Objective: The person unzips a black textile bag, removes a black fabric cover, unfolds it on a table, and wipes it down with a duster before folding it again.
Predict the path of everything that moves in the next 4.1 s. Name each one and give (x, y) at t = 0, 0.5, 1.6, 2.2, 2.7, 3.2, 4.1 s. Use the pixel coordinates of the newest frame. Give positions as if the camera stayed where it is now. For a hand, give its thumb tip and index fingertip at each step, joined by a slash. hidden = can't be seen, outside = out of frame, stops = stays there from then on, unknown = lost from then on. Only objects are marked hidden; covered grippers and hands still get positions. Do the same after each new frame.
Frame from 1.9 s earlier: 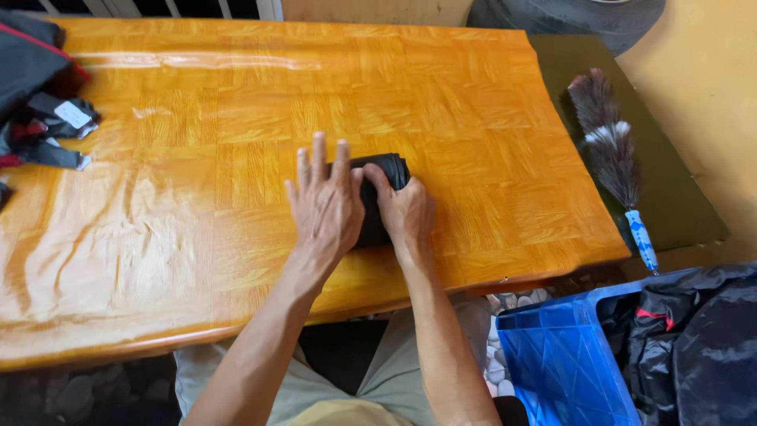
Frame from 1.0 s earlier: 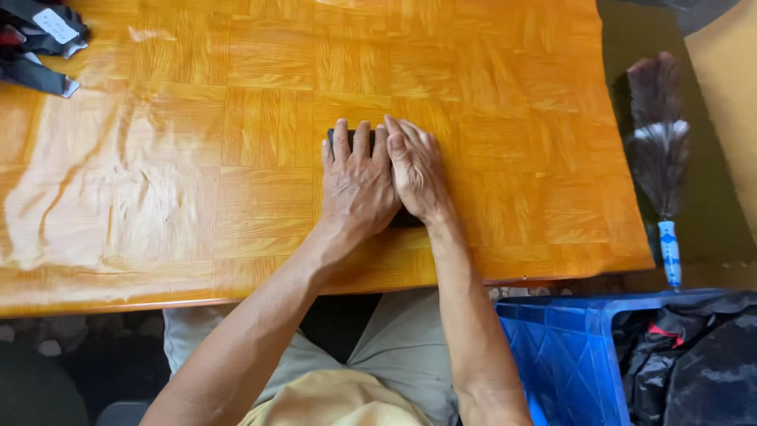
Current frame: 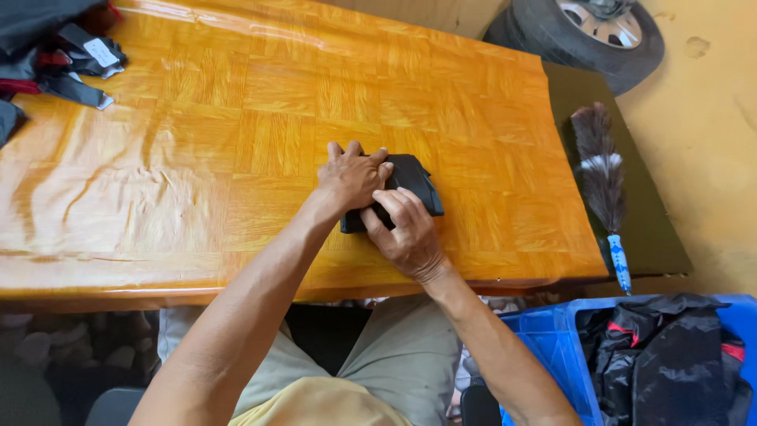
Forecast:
folded black fabric cover: (390, 194) (370, 196) (370, 217) (356, 216) (359, 220) (365, 220) (362, 205)
left hand: (392, 170)/(387, 160) (373, 222)/(351, 179) (367, 178)/(366, 151) (342, 140)/(351, 157) (341, 164)/(343, 166) (346, 163)/(344, 180) (361, 160)/(311, 128)
right hand: (366, 224)/(366, 216) (414, 194)/(426, 164) (372, 149)/(356, 158) (351, 153)/(353, 176) (347, 157)/(359, 185) (359, 153)/(362, 182) (388, 147)/(385, 170)

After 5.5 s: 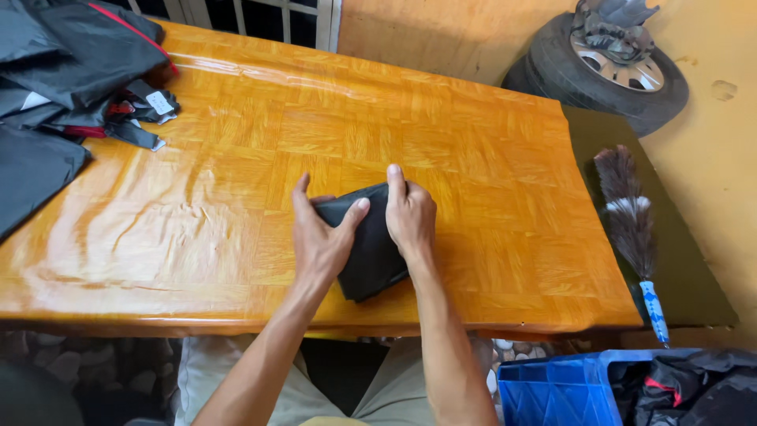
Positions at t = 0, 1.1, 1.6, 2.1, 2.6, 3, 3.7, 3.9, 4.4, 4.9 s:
folded black fabric cover: (367, 240) (363, 225) (367, 228) (377, 249) (378, 259) (382, 262) (374, 229) (377, 231) (400, 228) (446, 241)
left hand: (366, 210)/(304, 181) (372, 199)/(334, 167) (377, 203)/(360, 174) (366, 200)/(369, 167) (382, 217)/(366, 226) (391, 270)/(375, 245) (378, 231)/(342, 218) (350, 222)/(334, 182) (401, 243)/(376, 199) (447, 270)/(435, 224)
right hand: (396, 172)/(390, 209) (385, 165)/(383, 195) (403, 162)/(390, 183) (374, 188)/(394, 222) (373, 196)/(398, 224) (380, 194)/(401, 175) (380, 200)/(405, 169) (347, 215)/(346, 190) (404, 192)/(403, 190) (478, 222)/(482, 233)

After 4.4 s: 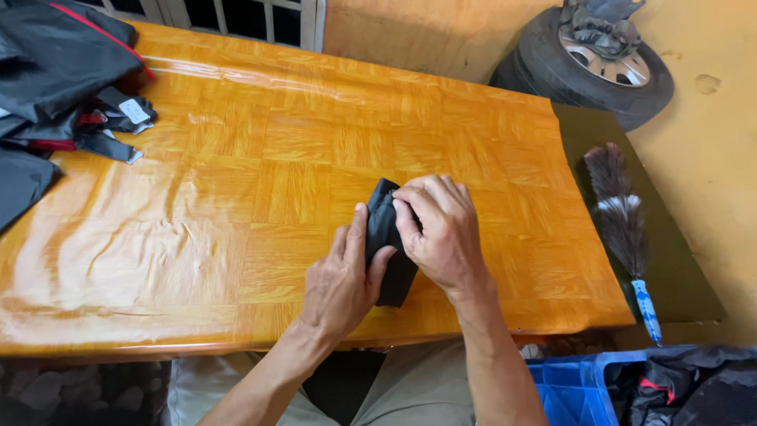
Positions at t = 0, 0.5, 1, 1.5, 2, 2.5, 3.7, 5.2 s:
folded black fabric cover: (390, 243) (439, 256) (451, 259) (446, 260) (445, 269) (428, 265) (369, 235) (342, 265)
left hand: (392, 257)/(365, 212) (441, 285)/(427, 239) (447, 290)/(435, 243) (442, 288)/(426, 244) (448, 296)/(429, 254) (424, 276)/(403, 228) (349, 224)/(349, 200) (344, 182)/(329, 204)
right hand: (394, 206)/(393, 204) (471, 235)/(475, 247) (464, 246)/(471, 246) (492, 237)/(490, 237) (434, 266)/(474, 271) (466, 195)/(498, 216) (346, 249)/(345, 215) (325, 246)/(357, 240)

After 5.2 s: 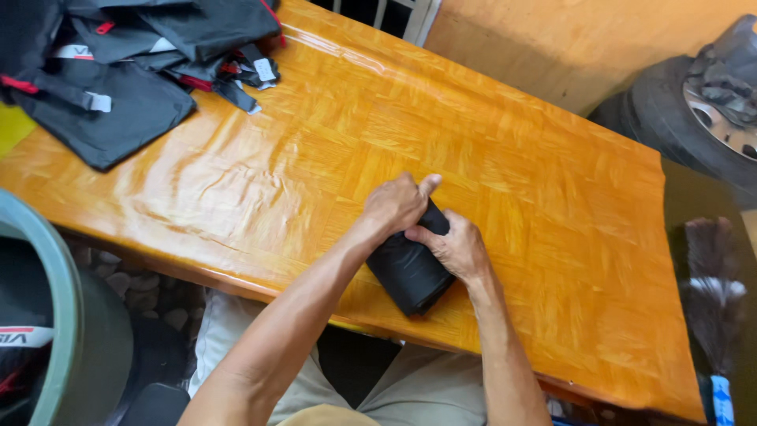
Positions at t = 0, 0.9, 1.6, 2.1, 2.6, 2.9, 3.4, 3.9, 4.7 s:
folded black fabric cover: (412, 260) (412, 258) (416, 262) (417, 263) (342, 212) (434, 291) (446, 303) (449, 295) (485, 282)
black pouch with red zipper: (227, 24) (227, 24) (227, 24) (233, 8) (249, 35) (323, 161) (331, 179) (331, 179) (396, 222)
left hand: (439, 182)/(412, 199) (448, 211)/(429, 212) (435, 204)/(436, 201) (446, 206)/(447, 205) (300, 166)/(266, 158) (480, 248)/(458, 243) (484, 239)/(465, 252) (425, 209)/(431, 179) (440, 215)/(450, 214)
right hand: (403, 238)/(431, 240) (400, 234)/(425, 233) (268, 92)/(257, 53) (273, 103)/(264, 78) (271, 107)/(269, 93) (286, 221)/(299, 216) (451, 290)/(448, 247) (448, 282)/(452, 272) (464, 271)/(488, 250)

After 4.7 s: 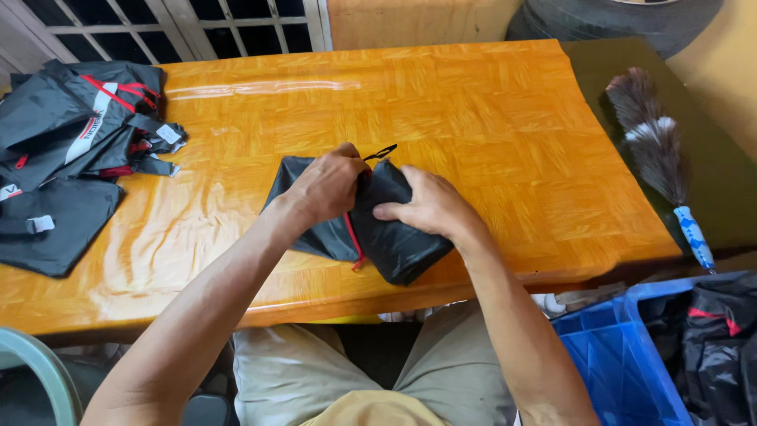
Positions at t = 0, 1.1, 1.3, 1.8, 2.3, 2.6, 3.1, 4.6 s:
folded black fabric cover: (400, 225) (386, 250) (386, 249) (371, 258) (357, 251) (366, 270) hidden hidden
black pouch with red zipper: (313, 211) (297, 195) (291, 192) (287, 182) (319, 157) (354, 208) (370, 222) (360, 211)
left hand: (355, 189)/(366, 184) (357, 189)/(364, 182) (359, 191)/(368, 181) (372, 200)/(376, 187) (367, 244)/(330, 204) (371, 267)/(347, 229) (373, 287)/(347, 249) (361, 242)/(330, 202)
right hand: (371, 223)/(395, 197) (364, 226)/(377, 213) (368, 228)/(378, 222) (371, 229)/(380, 212) (369, 248)/(400, 210) (383, 275)/(458, 161) (392, 274)/(395, 253) (375, 235)/(409, 192)

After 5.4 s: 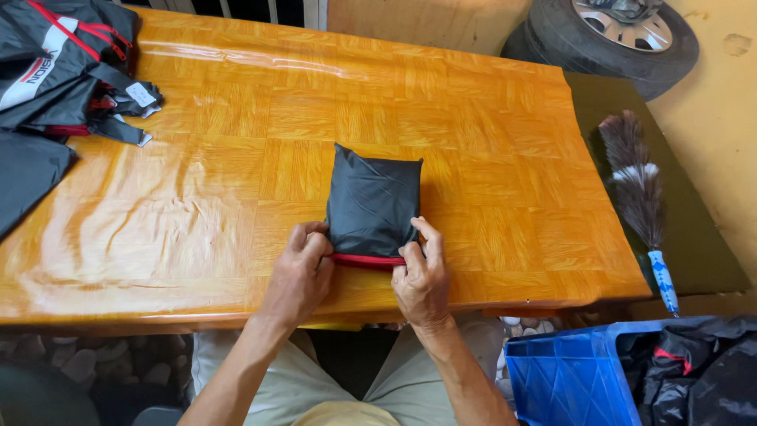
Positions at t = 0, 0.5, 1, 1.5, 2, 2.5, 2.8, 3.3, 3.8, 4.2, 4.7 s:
black pouch with red zipper: (374, 209) (369, 215) (371, 213) (373, 209) (394, 222) (384, 226) (383, 225) (382, 228) (387, 231) (387, 227) (391, 223)
left hand: (325, 260)/(329, 260) (387, 235)/(372, 168) (390, 241)/(376, 180) (387, 247)/(369, 187) (369, 289)/(338, 207) (389, 228)/(375, 191) (389, 232)/(377, 192) (385, 231)/(385, 197) (397, 268)/(390, 225) (358, 290)/(387, 238) (397, 266)/(391, 202)
right hand: (408, 263)/(401, 259) (372, 192)/(388, 161) (365, 197)/(385, 170) (378, 213)/(413, 176) (416, 184)/(407, 164) (385, 214)/(388, 183) (386, 215)/(392, 182) (386, 218)/(391, 186) (383, 291)/(398, 224) (401, 272)/(387, 239) (393, 255)/(411, 191)

